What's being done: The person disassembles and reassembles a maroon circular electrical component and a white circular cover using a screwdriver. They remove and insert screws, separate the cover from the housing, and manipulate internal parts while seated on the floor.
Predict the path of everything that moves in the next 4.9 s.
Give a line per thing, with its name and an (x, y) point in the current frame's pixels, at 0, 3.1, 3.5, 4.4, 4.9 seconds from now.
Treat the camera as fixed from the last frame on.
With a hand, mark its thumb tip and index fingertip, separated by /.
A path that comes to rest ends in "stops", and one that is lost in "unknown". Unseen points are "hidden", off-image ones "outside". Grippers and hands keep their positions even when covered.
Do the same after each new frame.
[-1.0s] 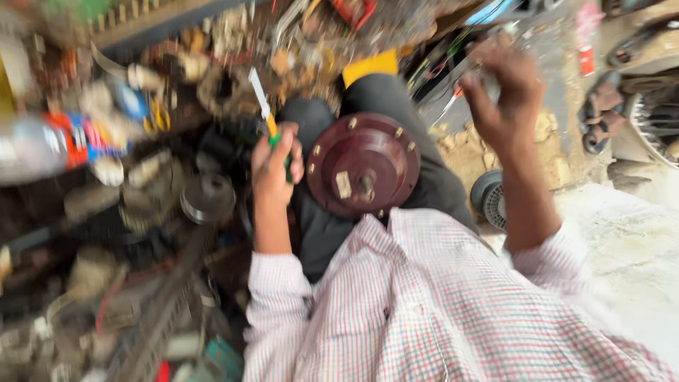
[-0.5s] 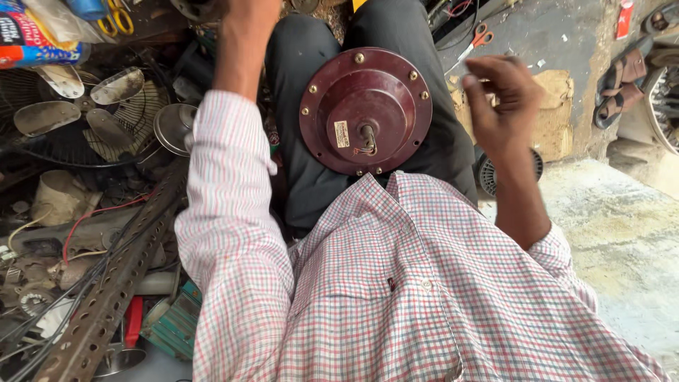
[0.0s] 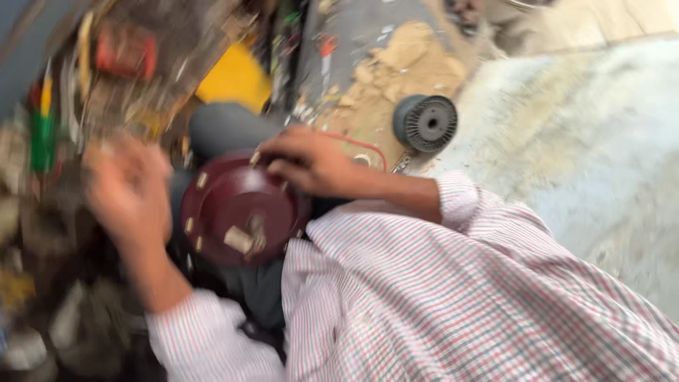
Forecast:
white round tape measure case: hidden (403, 111) (363, 220) (363, 209) (365, 211)
left hand: (148, 147)/(137, 139) (386, 218)/(335, 184) (397, 270)/(332, 240) (388, 231)/(364, 218) (390, 235)/(364, 229)
right hand: (275, 170)/(262, 155) (444, 110)/(443, 83) (391, 213)/(361, 200) (417, 175)/(355, 185) (403, 174)/(352, 187)

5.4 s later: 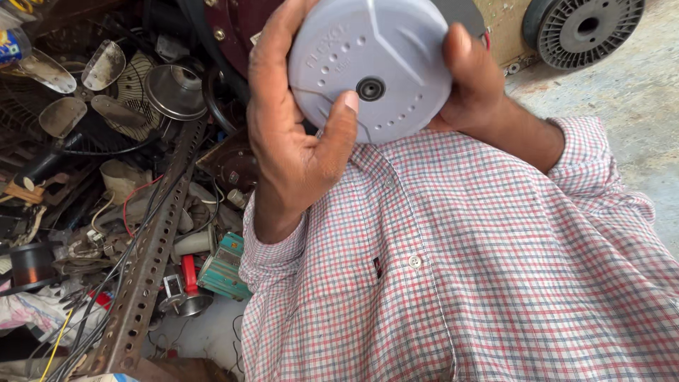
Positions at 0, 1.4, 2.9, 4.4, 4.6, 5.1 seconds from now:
white round tape measure case: (370, 68) outside (462, 49) (434, 87) (440, 85) (459, 85)
screw with black washer: (369, 89) outside (464, 56) (437, 94) (445, 92) (465, 101)
left hand: (348, 97)/(291, 20) outside (317, 198)/(321, 188) (319, 179)/(314, 172) (324, 184)/(319, 177) (323, 189)/(319, 181)
right hand: (465, 35)/(391, 57) outside (577, 38)/outside (551, 51)/(440, 43) (570, 40)/(449, 41) (609, 37)/(465, 47)

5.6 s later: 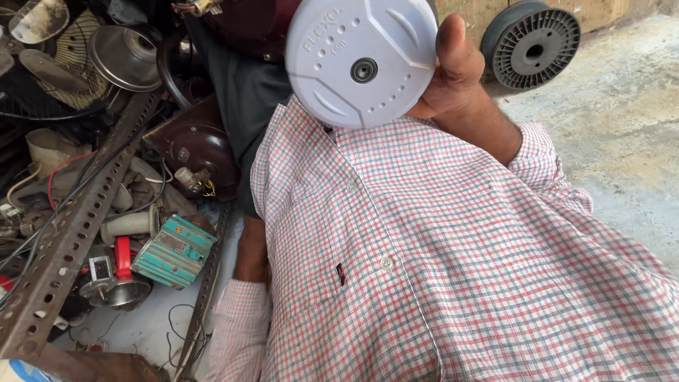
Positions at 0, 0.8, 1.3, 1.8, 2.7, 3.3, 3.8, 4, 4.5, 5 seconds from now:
white round tape measure case: (362, 57) (362, 72) (359, 72) (364, 70) (373, 66) (382, 71) (372, 75) (384, 71) (369, 67) (379, 79)
yellow screwdriver: hidden (292, 117) (312, 107) (327, 126) (301, 82) (327, 52) (329, 22) (331, 47) (309, 65) (342, 60)
screw with black washer: (364, 71) (362, 81) (358, 78) (363, 77) (371, 75) (370, 77) (362, 88) (374, 85) (367, 81) (369, 89)
left hand: (276, 193)/(272, 186) (327, 134)/(296, 98) (346, 113)/(320, 86) (342, 109)/(335, 95) (334, 92)/(292, 59) (358, 62)/(323, 26) (367, 37)/(337, 13) (367, 50)/(344, 13) (339, 72)/(302, 44) (368, 58)/(338, 35)
right hand: (462, 33)/(372, 27) (391, 63)/(361, 46) (384, 68)/(365, 38) (393, 64)/(369, 40) (398, 73)/(378, 28) (393, 79)/(378, 39) (388, 97)/(371, 43) (392, 87)/(375, 38) (393, 85)/(377, 39) (388, 94)/(379, 55)

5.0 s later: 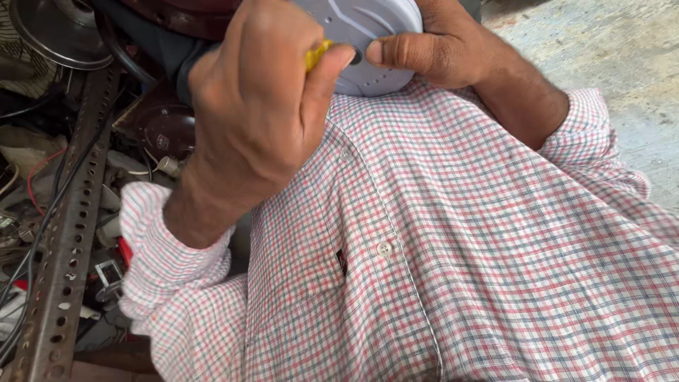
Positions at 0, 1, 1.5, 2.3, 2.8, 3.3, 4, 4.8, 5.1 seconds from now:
white round tape measure case: (366, 42) (379, 45) outside (277, 62) (257, 53) (290, 55) (278, 50) (249, 49) (222, 67)
yellow screwdriver: (317, 55) (333, 54) (310, 74) hidden hidden hidden hidden hidden hidden
black plastic crank handle: hidden hidden hidden (296, 84) (296, 66) (325, 78) (316, 69) (281, 98) (278, 97)
left hand: (349, 44)/(307, 28) (356, 30)/(339, 16) (385, 154)/outside (260, 164)/(251, 65) (284, 182)/(262, 69) (319, 202)/(266, 50) (301, 217)/(243, 55) (303, 227)/(202, 12) (301, 226)/(204, 14)
right hand: (378, 61)/(362, 11) (380, 65)/(354, 5) (375, 156)/outside (335, 161)/(325, 71) (354, 146)/(348, 91) (349, 88)/(350, 36) (345, 124)/(310, 25) (344, 159)/(339, 162) (326, 137)/(349, 124)

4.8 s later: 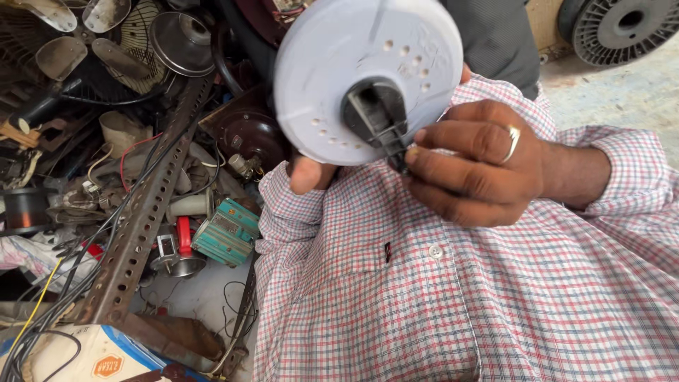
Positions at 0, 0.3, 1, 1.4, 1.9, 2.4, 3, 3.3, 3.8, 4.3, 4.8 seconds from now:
white round tape measure case: (368, 76) (344, 86) (418, 84) (467, 98) (488, 99) (487, 103) (481, 103) (483, 90) (504, 71) (543, 61) (557, 88)
yellow screwdriver: hidden hidden (368, 93) (358, 127) (347, 165) (428, 131) (442, 129) (442, 115) (454, 98) (439, 104) (422, 122)
screw with black washer: hidden hidden hidden (452, 112) (481, 112) (477, 118) (467, 115) (471, 101) (489, 83) (486, 88) (462, 110)
left hand: (368, 226)/(350, 47) (365, 225)/(349, 48) (424, 187)/(367, 18) (464, 180)/(460, 56) (363, 165)/(363, 137) (431, 150)/(424, 131) (416, 146)/(434, 120) (426, 133)/(433, 110) (437, 122)/(439, 90) (433, 122)/(432, 88) (413, 139)/(411, 112)
right hand: (417, 174)/(413, 175) (404, 154)/(428, 145) (441, 125)/(437, 56) (560, 56)/(470, 19) (571, 61)/(442, 41) (564, 77)/(442, 45) (538, 77)/(440, 44) (567, 65)/(456, 38) (605, 49)/(484, 2) outside outside/(514, 10)

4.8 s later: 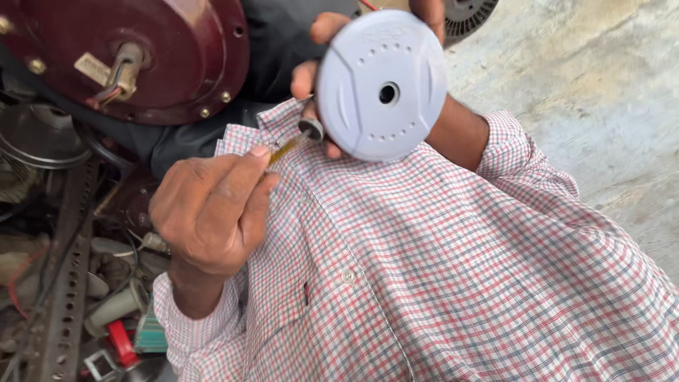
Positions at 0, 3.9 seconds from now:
yellow screwdriver: (279, 153) outside
left hand: (280, 170)/(262, 148) outside

